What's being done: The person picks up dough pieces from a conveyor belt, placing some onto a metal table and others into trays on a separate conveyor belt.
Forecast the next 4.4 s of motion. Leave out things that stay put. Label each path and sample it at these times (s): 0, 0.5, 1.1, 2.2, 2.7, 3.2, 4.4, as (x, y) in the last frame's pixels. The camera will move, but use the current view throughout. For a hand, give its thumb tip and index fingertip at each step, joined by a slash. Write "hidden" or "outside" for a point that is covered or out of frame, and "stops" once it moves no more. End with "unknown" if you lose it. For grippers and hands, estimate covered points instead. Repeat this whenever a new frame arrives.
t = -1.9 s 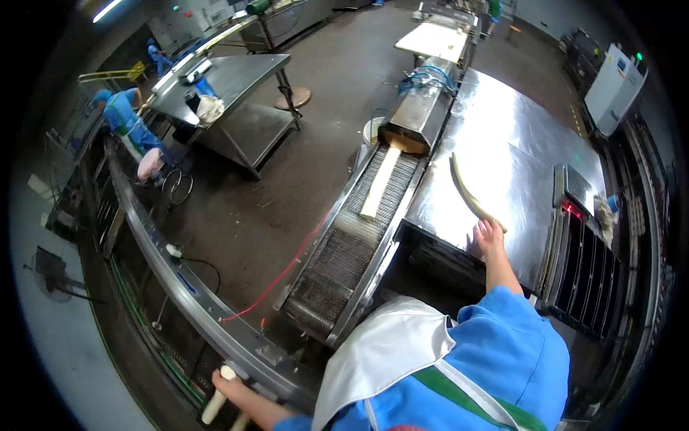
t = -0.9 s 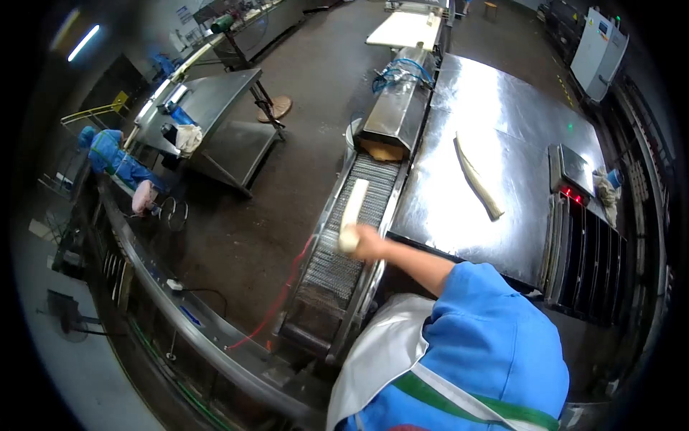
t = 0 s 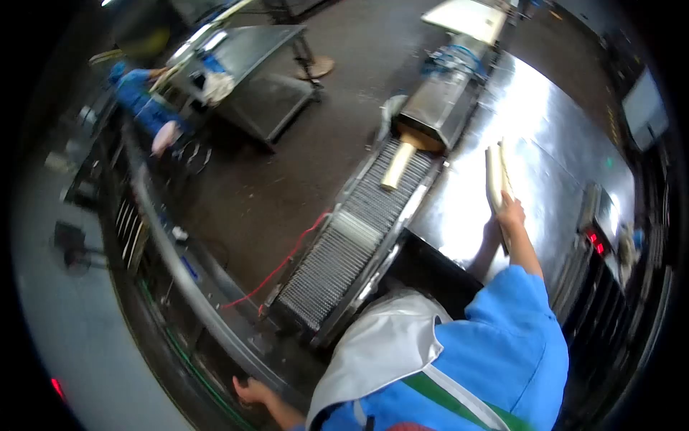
pale dough log: (495, 189) (459, 207) (491, 206) stops
pale dough log: (398, 165) (398, 165) (376, 194) (484, 223) (482, 216) stops
pale dough log: hidden hidden hidden (398, 180) (398, 180) (398, 180) (358, 234)
left hand: (249, 378)/(234, 376) (240, 365)/(232, 373) stops
right hand: (498, 215)/(503, 189) (473, 221)/(477, 210) (373, 231)/(355, 218) (507, 258)/(517, 244) unknown

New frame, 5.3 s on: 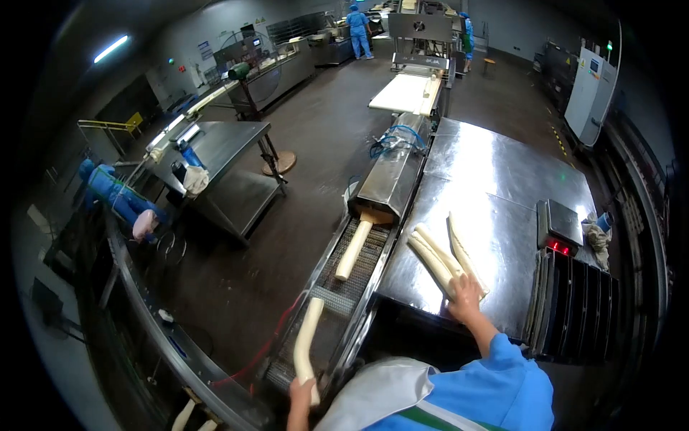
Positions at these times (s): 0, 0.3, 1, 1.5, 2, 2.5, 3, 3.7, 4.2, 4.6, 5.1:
pale dough log: (305, 347) (353, 335) (431, 264) (428, 263) (428, 263) (428, 263) (428, 263) (428, 263) (428, 263) (428, 263) hidden
pale dough log: (354, 249) (354, 249) (331, 284) (329, 298) (333, 332) (320, 350) (295, 372) (255, 386) (123, 383) (139, 417) (139, 417)
pale dough log: hidden hidden hidden (357, 254) (357, 254) (357, 254) (357, 254) (339, 288) (331, 312) (315, 319) (137, 347)
left hand: (314, 377)/(309, 373) (358, 348)/(361, 338) (324, 336)/(309, 322) (315, 344)/(300, 334) (327, 361)/(312, 346) (313, 384)/(296, 374) (300, 393)/(304, 390) (250, 386)/(263, 380) (117, 372)/(120, 369) (187, 406)/(188, 400) outside
right hand: (448, 302)/(449, 280) (365, 328)/(359, 304) (443, 299)/(449, 274) (448, 268)/(467, 243) (450, 303)/(451, 276) (444, 295)/(449, 276) (442, 293)/(447, 270) (317, 338)/(303, 330) (310, 358)/(301, 353) (275, 354)/(269, 342) (114, 346)/(118, 341)

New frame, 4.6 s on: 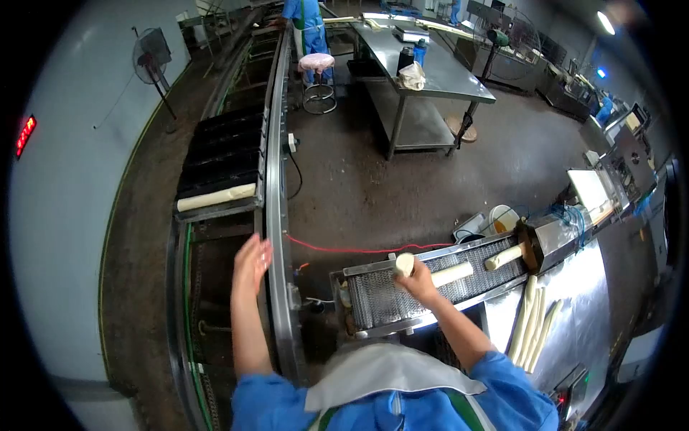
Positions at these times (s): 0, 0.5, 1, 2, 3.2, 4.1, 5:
pale dough log: (431, 275) (273, 143) (220, 195) (211, 281) (214, 311) (214, 305) (215, 339)
pale dough log: (505, 256) (505, 256) (505, 256) (505, 256) (221, 250) (215, 314) (215, 314)
pale dough log: hidden hidden hidden (498, 253) (498, 253) (458, 275) (253, 251)
left hand: (256, 239)/(256, 232) (237, 309)/(237, 302) (240, 246)/(233, 237) (206, 272)/(206, 272) (242, 293)/(235, 309) (241, 286)/(232, 295) (245, 316)/(238, 325)
right hand: (396, 273)/(400, 259) (293, 118)/(293, 120) (347, 85)/(368, 60) (349, 293)/(336, 277) (246, 231)/(241, 212) (411, 315)/(406, 287) (290, 242)/(281, 212)

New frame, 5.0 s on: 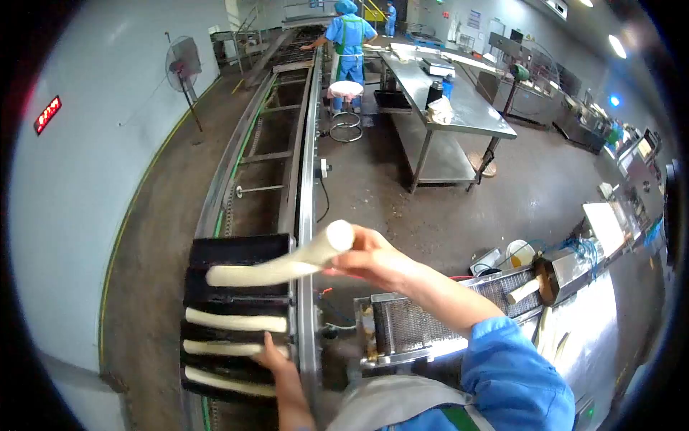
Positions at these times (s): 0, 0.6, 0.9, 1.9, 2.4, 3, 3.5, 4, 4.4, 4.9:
pale dough log: (231, 349) (231, 368) (233, 360) (231, 353) (230, 379) (227, 417) hidden hidden hidden hidden
pale dough log: (285, 266) (228, 267) (228, 267) (228, 267) (228, 267) (228, 267) (221, 358) (244, 398) (248, 423) hidden
pale dough log: (524, 291) hidden hidden (467, 306) (425, 299) (233, 382) outside outside hidden hidden
pale dough log: hidden hidden hidden (510, 296) (510, 296) (510, 296) (520, 301) (518, 297) (535, 343) (551, 353)
left hand: (267, 330)/(256, 338) (265, 350)/(254, 364) (266, 345)/(255, 353) (265, 334)/(255, 350) (261, 362)/(245, 381) (235, 347)/(222, 353) (222, 343)/(219, 352) (253, 384)/(246, 391) (272, 345)/(253, 338) (281, 348)/(265, 341)
right hand: (339, 257)/(329, 228) (406, 105)/(412, 79) (410, 107)/(415, 81) (431, 328)/(430, 305) (415, 327)/(401, 305) (403, 322)/(395, 309) (468, 320)/(469, 307) (486, 303)/(490, 292) (534, 372)/(539, 374) (523, 383)/(539, 375)

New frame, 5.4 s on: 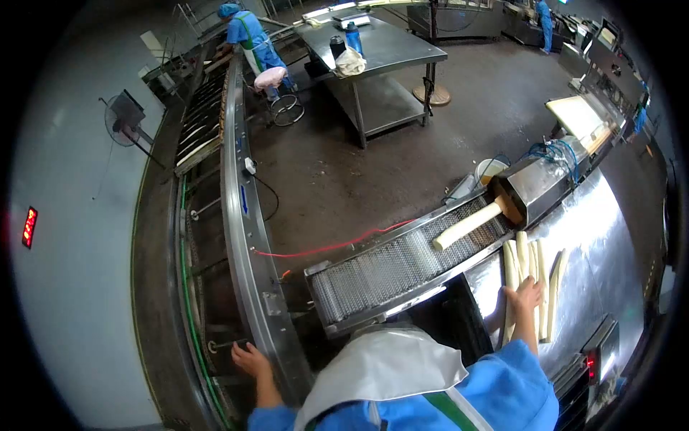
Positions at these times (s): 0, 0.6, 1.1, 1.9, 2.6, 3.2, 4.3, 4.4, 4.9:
pale dough log: (468, 225) (468, 225) (468, 225) (395, 269) (352, 284) (330, 281) (368, 245) (362, 247) (313, 257)
pale dough log: hidden hidden (500, 226) (500, 226) (500, 226) (500, 226) (393, 255) (387, 258) (334, 265)
left hand: (247, 342)/(233, 340) (248, 341)/(236, 340) (261, 320)/(246, 311) (361, 289)/(353, 270) (327, 312)/(316, 296) (347, 286)/(347, 273) (350, 288)/(350, 279) (344, 287)/(344, 279) (309, 280)/(322, 276)
right hand: (505, 290)/(532, 274) (516, 297)/(536, 289) (507, 334)/(533, 319) (505, 333)/(534, 318) (512, 331)/(532, 315) (509, 330)/(524, 313) (463, 245)/(462, 221) (458, 242)/(454, 223) (453, 238)/(452, 232)

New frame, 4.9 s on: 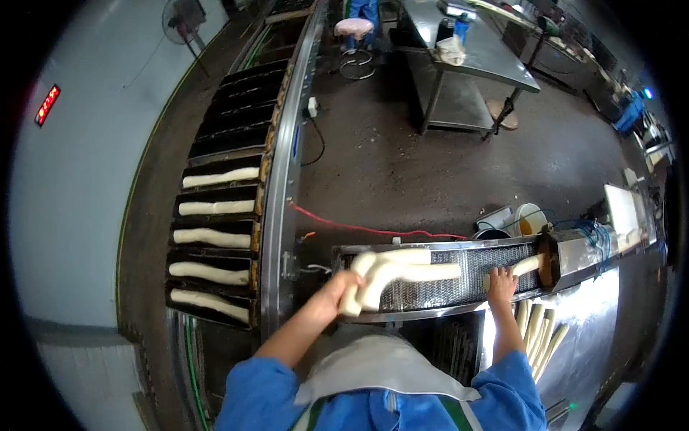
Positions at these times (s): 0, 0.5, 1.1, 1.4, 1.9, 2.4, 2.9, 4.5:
pale dough log: (533, 331) (533, 331) (533, 331) (533, 331) (533, 331) (526, 335) (294, 212) (516, 327)
pale dough log: (522, 321) (522, 321) (520, 328) (518, 331) (516, 337) (510, 335) (344, 195) (214, 260)
pale dough log: (382, 260) (234, 133) (192, 175) (192, 175) (192, 175) (198, 253) (190, 260) (190, 293)
pale dough log: (398, 274) (210, 156) (182, 204) stops
pale dough log: (520, 268) (510, 271) (410, 149) (214, 221) (214, 221) (214, 221) (214, 221) hidden
left hand: (360, 276)/(370, 273) (227, 137)/(234, 131) (228, 210)/(235, 209) (222, 221)/(228, 218) (223, 217)/(219, 215) (218, 225)/(206, 216) (210, 238)/(192, 244) (194, 278)/(188, 285)
right hand: (493, 277)/(495, 270) (475, 283)/(484, 268) (414, 107)/(417, 99) (366, 86)/(380, 68) (505, 366)/(527, 360) (493, 353)/(504, 337) (284, 211)/(293, 189) (509, 372)/(510, 369)

